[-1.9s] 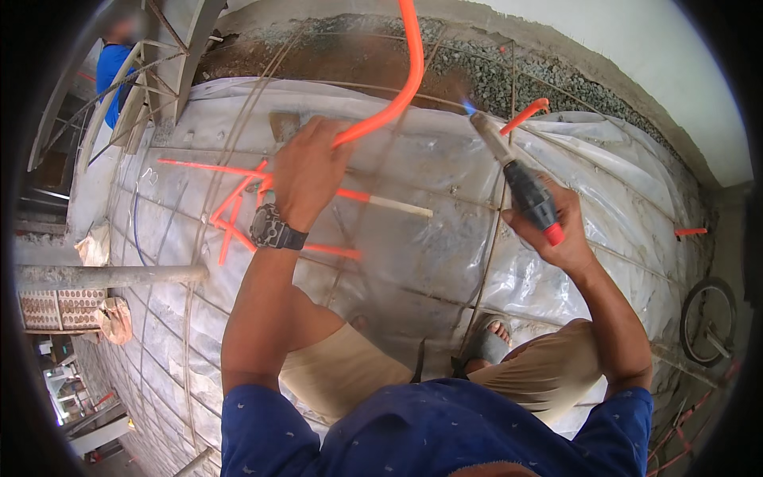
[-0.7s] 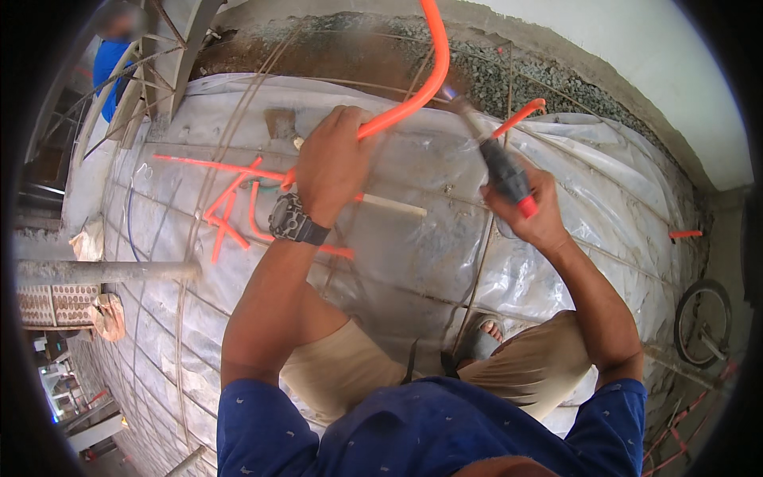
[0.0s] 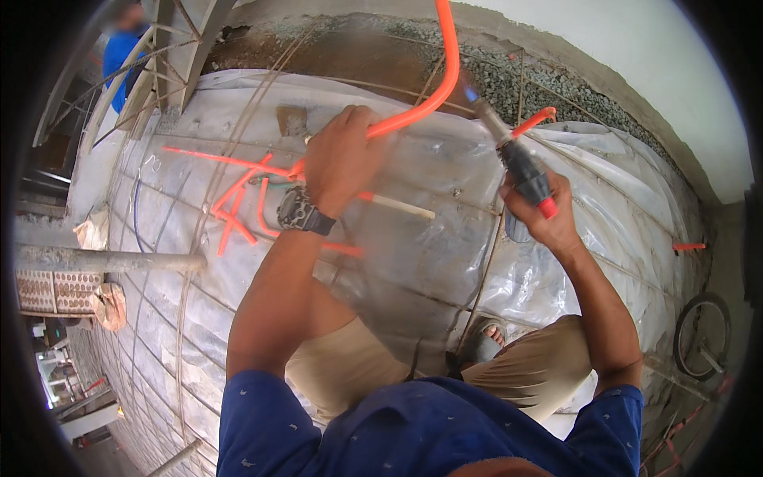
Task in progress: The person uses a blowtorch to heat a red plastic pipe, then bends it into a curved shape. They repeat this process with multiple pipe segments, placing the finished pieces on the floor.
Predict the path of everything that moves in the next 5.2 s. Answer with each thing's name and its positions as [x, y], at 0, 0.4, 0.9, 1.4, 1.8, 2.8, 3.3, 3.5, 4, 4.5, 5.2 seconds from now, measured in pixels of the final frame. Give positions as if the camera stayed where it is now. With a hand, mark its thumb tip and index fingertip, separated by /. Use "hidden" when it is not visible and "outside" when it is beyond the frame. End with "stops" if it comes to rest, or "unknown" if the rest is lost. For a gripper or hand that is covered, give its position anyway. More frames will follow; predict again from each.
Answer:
bent orange-red plastic pipe: [415, 114] [410, 114] [420, 126] [416, 128] [402, 87] [430, 96] [425, 92] [432, 99] [436, 103] [436, 103] [426, 110]
blowtorch with blue gas canister: [522, 181] [508, 202] [522, 177] [524, 179] [526, 178] [519, 180] [515, 180] [506, 194] [517, 174] [514, 179] [532, 180]
left hand: [379, 135]/[375, 123] [357, 132]/[355, 119] [354, 136]/[356, 120] [359, 144]/[358, 131] [378, 125]/[373, 140] [403, 131]/[411, 163] [396, 125]/[413, 157] [401, 130]/[419, 166] [406, 132]/[423, 169] [409, 131]/[420, 164] [387, 135]/[380, 141]
right hand: [502, 203]/[502, 168] [501, 207]/[497, 170] [506, 192]/[506, 159] [505, 190]/[507, 165] [510, 170]/[513, 159] [504, 171]/[506, 159] [492, 187]/[496, 174] [491, 191]/[490, 161] [498, 175]/[503, 164] [496, 181]/[502, 168] [514, 177]/[513, 157]

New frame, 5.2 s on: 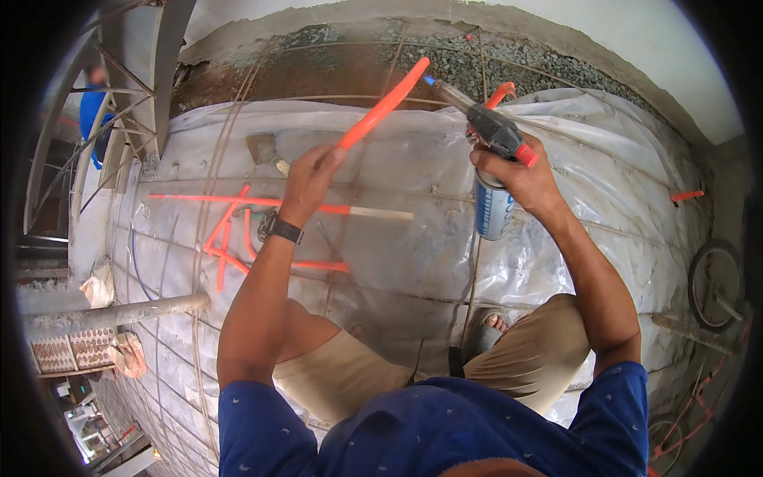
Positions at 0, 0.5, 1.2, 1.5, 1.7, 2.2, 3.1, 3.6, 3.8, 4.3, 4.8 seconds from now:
bent orange-red plastic pipe: [376, 116] [367, 140] [371, 141] [375, 142] [376, 140] [376, 140] [359, 131] [367, 128] [370, 127] stops
blowtorch with blue gas canister: [494, 167] [470, 192] [468, 186] [464, 190] [471, 179] [473, 172] [478, 174] [470, 187] [479, 171] [456, 191] [482, 163]
left hand: [341, 151]/[339, 157] [341, 159]/[324, 142] [338, 159]/[327, 144] [340, 161]/[329, 145] [342, 160]/[331, 144] [342, 161]/[331, 146] [346, 149]/[333, 151] [355, 147]/[344, 149] [359, 148]/[350, 144] [365, 147]/[355, 136] [352, 150]/[343, 134]
right hand: [473, 168]/[471, 146] [461, 209]/[449, 174] [457, 196]/[453, 170] [452, 203]/[443, 177] [454, 194]/[447, 166] [456, 179]/[453, 149] [462, 175]/[458, 146] [457, 191]/[456, 172] [458, 170]/[461, 150] [446, 193]/[446, 168] [466, 170]/[469, 153]

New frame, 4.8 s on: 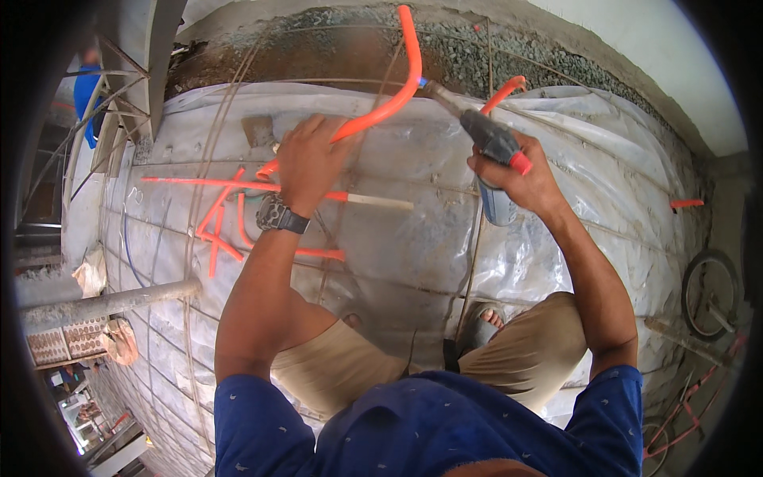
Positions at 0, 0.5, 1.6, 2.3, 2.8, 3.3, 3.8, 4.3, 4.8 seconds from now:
bent orange-red plastic pipe: [380, 113] [370, 124] [370, 131] [362, 148] [378, 186] [388, 184] [366, 115] [395, 129] [396, 130]
blowtorch with blue gas canister: [490, 157] [488, 174] [504, 165] [502, 175] [513, 168] [529, 173] [536, 179] [489, 184] [474, 189]
left hand: [354, 136]/[345, 119] [327, 141]/[324, 121] [319, 139]/[324, 122] [329, 154]/[333, 134] [366, 186]/[373, 176] [377, 182]/[380, 175] [344, 137]/[331, 133] [396, 170]/[412, 179] [400, 175]/[417, 185]
right hand: [474, 163]/[476, 146] [477, 173]/[472, 151] [489, 167]/[484, 134] [488, 175]/[483, 151] [497, 166]/[493, 138] [516, 162]/[507, 133] [519, 169]/[512, 144] [477, 192]/[477, 171] [471, 196]/[463, 162]

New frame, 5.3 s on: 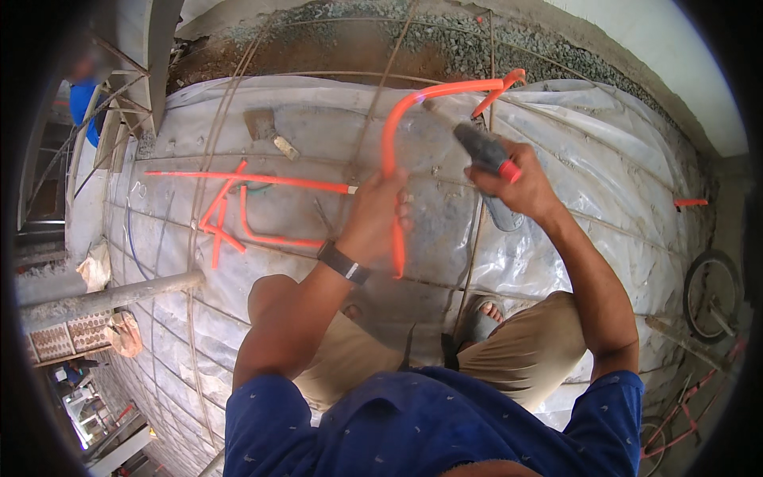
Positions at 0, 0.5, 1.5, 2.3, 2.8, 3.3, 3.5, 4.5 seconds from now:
bent orange-red plastic pipe: [392, 122] [392, 116] [390, 113] [389, 134] [392, 156] [393, 160] [393, 160] [393, 147]
blowtorch with blue gas canister: [490, 165] [490, 168] [512, 169] [500, 175] [506, 170] [504, 173] [496, 190] [483, 190]
left hand: [403, 170]/[402, 178] [398, 174]/[397, 176] [382, 162]/[380, 166] [349, 157]/[346, 138] [351, 170]/[356, 153] [354, 173]/[358, 157] [353, 172]/[358, 155] [361, 164]/[355, 146]
right hand: [470, 180]/[470, 156] [473, 176]/[468, 149] [498, 151]/[490, 125] [489, 179]/[480, 153] [489, 180]/[477, 148] [491, 181]/[477, 149] [485, 190]/[469, 162] [476, 193]/[459, 158]

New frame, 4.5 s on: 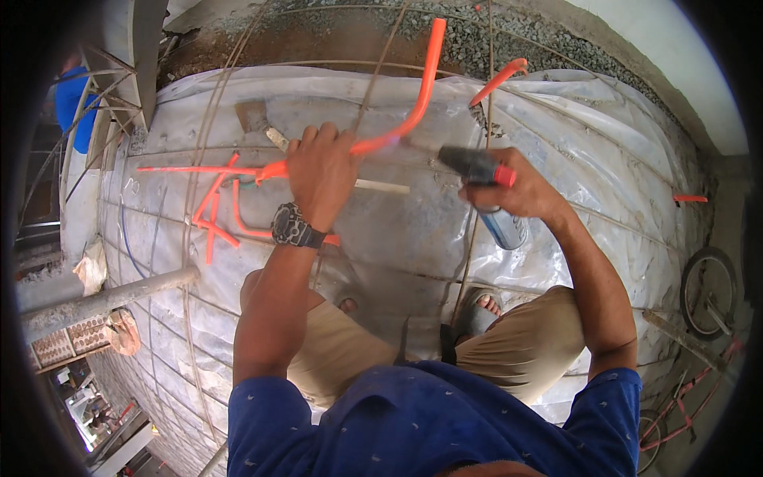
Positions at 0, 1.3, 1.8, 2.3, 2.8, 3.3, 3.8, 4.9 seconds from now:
bent orange-red plastic pipe: [389, 138] [381, 89] [378, 96] [379, 96] [410, 88] [388, 95] [402, 119] [384, 76]
blowtorch with blue gas canister: [483, 185] [481, 168] [494, 155] [479, 170] [467, 143] [418, 129] [441, 130] [509, 220]
left hand: [356, 156]/[349, 138] [373, 132]/[374, 141] [369, 138]/[385, 152] [373, 142]/[377, 152] [457, 211]/[420, 126] [449, 191]/[410, 129] [458, 187]/[417, 130] [370, 156]/[367, 133]
right hand: [475, 188]/[457, 151] [473, 175]/[467, 145] [472, 154]/[471, 130] [466, 169]/[460, 145] [443, 132]/[438, 87] [454, 112]/[462, 108] [423, 153]/[439, 111] [504, 200]/[504, 195]

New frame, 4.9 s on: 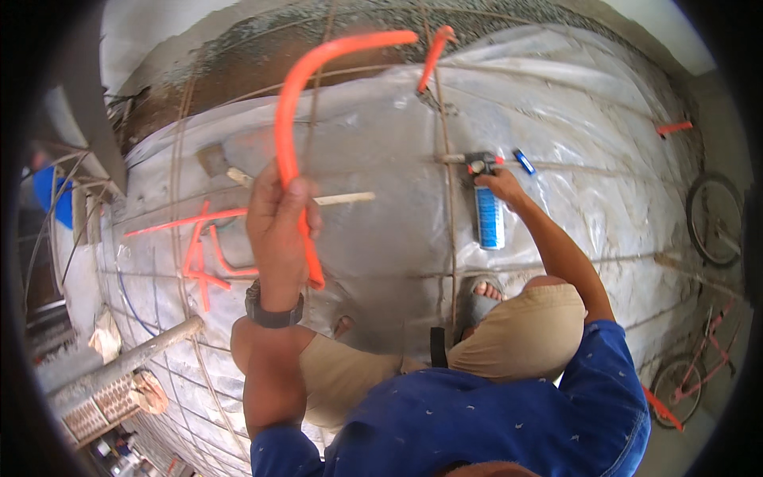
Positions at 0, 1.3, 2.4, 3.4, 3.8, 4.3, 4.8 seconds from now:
bent orange-red plastic pipe: [290, 93] [285, 168] [263, 154] [274, 153] [362, 186] [372, 204] [377, 205]
blowtorch with blue gas canister: [486, 199] [463, 240] stops
left hand: [295, 177]/[292, 155] [267, 234]/[287, 219] [291, 118]/[300, 143] [295, 125]/[305, 156] [384, 169]/[376, 200] [376, 200]/[376, 226] [380, 203]/[379, 229]
right hand: [476, 179]/[476, 174] [395, 128]/[408, 137] [368, 127]/[389, 127] [381, 134]/[406, 151] [397, 171]/[414, 204] [407, 195]/[425, 215] [408, 197]/[431, 220]

